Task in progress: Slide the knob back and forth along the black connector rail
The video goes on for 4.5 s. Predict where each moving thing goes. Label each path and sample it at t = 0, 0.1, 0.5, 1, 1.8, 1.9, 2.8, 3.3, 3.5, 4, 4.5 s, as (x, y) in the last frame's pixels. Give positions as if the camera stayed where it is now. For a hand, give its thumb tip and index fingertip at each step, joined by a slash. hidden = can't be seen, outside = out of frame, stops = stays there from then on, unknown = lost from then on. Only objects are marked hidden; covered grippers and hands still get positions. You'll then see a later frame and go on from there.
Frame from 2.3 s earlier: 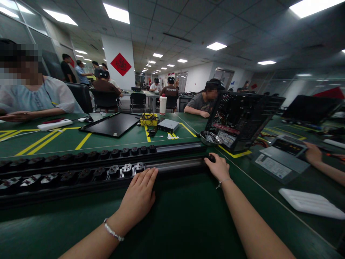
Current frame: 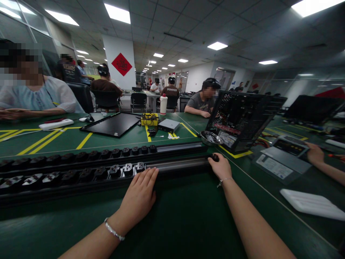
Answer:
black knob-like socket module: (216, 158) (215, 158) (216, 158) (217, 158) (218, 157) (218, 157) (221, 157) stops
right hand: (210, 158)/(213, 155) (210, 158)/(213, 155) (211, 157)/(213, 155) (211, 157)/(214, 155) (213, 157)/(216, 155) (213, 157)/(216, 155) (215, 157)/(218, 154) stops

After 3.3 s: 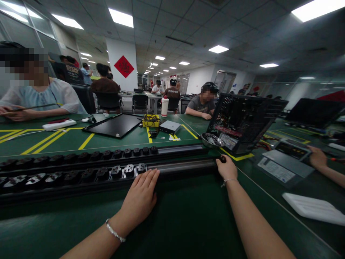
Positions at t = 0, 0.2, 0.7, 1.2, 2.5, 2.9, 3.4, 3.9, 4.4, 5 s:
black knob-like socket module: (223, 160) (223, 159) (224, 159) (224, 159) (244, 165) (247, 170) (253, 179) stops
left hand: (151, 191)/(160, 172) (151, 191)/(159, 172) (151, 191)/(160, 172) (151, 191)/(160, 172) (151, 191)/(161, 172) (151, 191)/(161, 172) (155, 193)/(166, 177) (136, 170)/(138, 162) (136, 169)/(137, 165) (136, 170)/(138, 165)
right hand: (218, 160)/(221, 156) (218, 159)/(220, 156) (218, 159)/(221, 156) (219, 159)/(222, 156) (237, 165)/(241, 162) (248, 174)/(252, 173) (221, 159)/(224, 149) (139, 170)/(140, 163) (142, 170)/(142, 166) (143, 170)/(145, 166)

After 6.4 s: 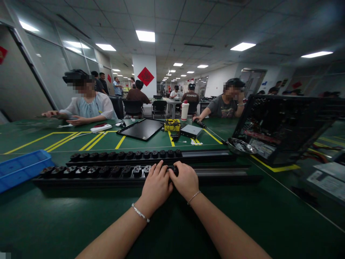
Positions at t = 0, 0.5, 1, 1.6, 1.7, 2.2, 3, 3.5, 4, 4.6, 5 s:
black knob-like socket module: (174, 170) (175, 169) (175, 169) (176, 169) (176, 169) (178, 169) (178, 169) (179, 169) stops
right hand: (172, 169)/(174, 169) (174, 169)/(176, 169) (174, 169)/(176, 169) (175, 169)/(177, 169) (174, 169)/(177, 169) (178, 168)/(178, 170) (176, 169)/(178, 169) stops

